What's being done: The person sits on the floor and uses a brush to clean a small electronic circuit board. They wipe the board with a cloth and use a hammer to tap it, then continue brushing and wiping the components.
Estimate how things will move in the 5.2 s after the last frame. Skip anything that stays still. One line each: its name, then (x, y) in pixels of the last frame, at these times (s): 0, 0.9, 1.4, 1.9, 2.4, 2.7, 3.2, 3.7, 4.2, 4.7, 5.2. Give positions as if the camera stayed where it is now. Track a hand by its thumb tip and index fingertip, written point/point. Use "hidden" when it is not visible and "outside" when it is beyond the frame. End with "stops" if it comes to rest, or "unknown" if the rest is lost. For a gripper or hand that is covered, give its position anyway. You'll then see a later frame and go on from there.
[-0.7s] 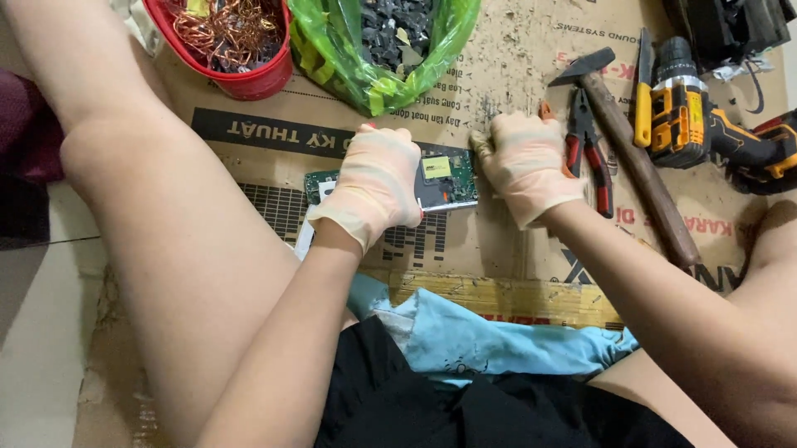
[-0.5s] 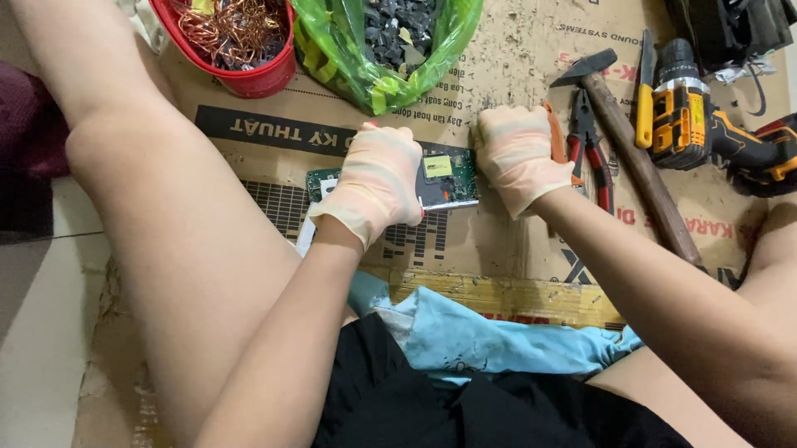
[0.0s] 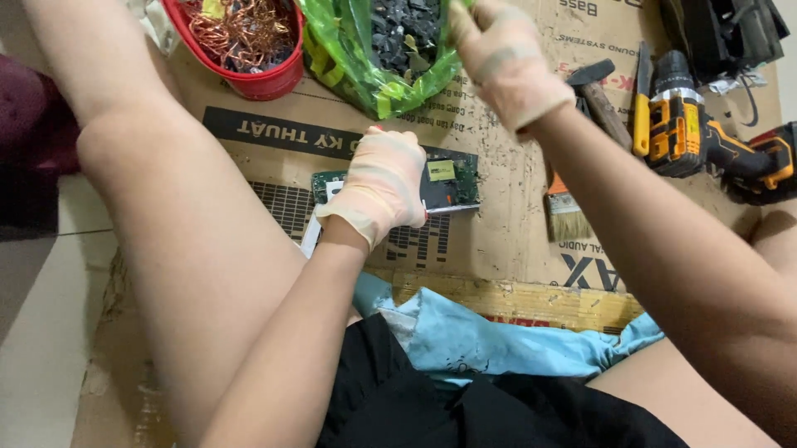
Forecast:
green circuit board: (396, 189) (398, 187) (399, 187) (426, 202) (438, 220) (440, 223) (437, 224) (430, 225) (426, 223) (425, 224) (439, 217)
flat-head screwdriver: hidden hidden hidden (643, 244) (550, 253) (526, 268) (518, 275) (512, 275) (514, 273) (497, 282) (509, 286)
left hand: (409, 207)/(400, 176) (408, 209)/(405, 176) (422, 235)/(418, 147) (434, 241)/(435, 177) (455, 267)/(456, 193) (462, 269)/(480, 186) (462, 265)/(470, 196) (455, 267)/(462, 200) (452, 265)/(458, 197) (447, 265)/(458, 201) (470, 249)/(473, 193)
right hand: (452, 14)/(448, 41) (440, 41)/(442, 22) (616, 187)/(611, 181) (640, 253)/(656, 254) (550, 260)/(545, 264) (528, 271)/(538, 295) (518, 271)/(533, 307) (513, 274)/(513, 302) (517, 268)/(516, 297) (505, 281)/(497, 301) (516, 277)/(517, 320)

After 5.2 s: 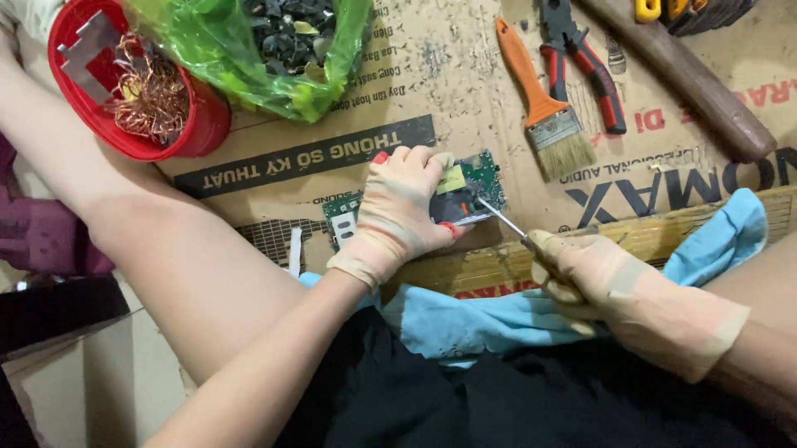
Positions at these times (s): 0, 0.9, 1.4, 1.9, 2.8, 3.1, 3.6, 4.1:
flat-head screwdriver: (530, 243) (529, 227) (528, 218) (512, 210) (523, 188) (603, 156) (594, 154) (587, 160)
left hand: (466, 220)/(448, 159) (469, 225)/(454, 161) (476, 220)/(459, 168) (478, 219)/(462, 168) (479, 218)/(464, 153) (488, 171)/(469, 140) (473, 149)/(451, 123) (343, 60)/(305, 35)
right hand: (538, 229)/(547, 279) (532, 211)/(540, 247) (527, 206)/(543, 238) (511, 196)/(511, 222) (512, 180)/(536, 216) (601, 145)/(593, 177) (604, 135)/(583, 186) (583, 165)/(582, 181)

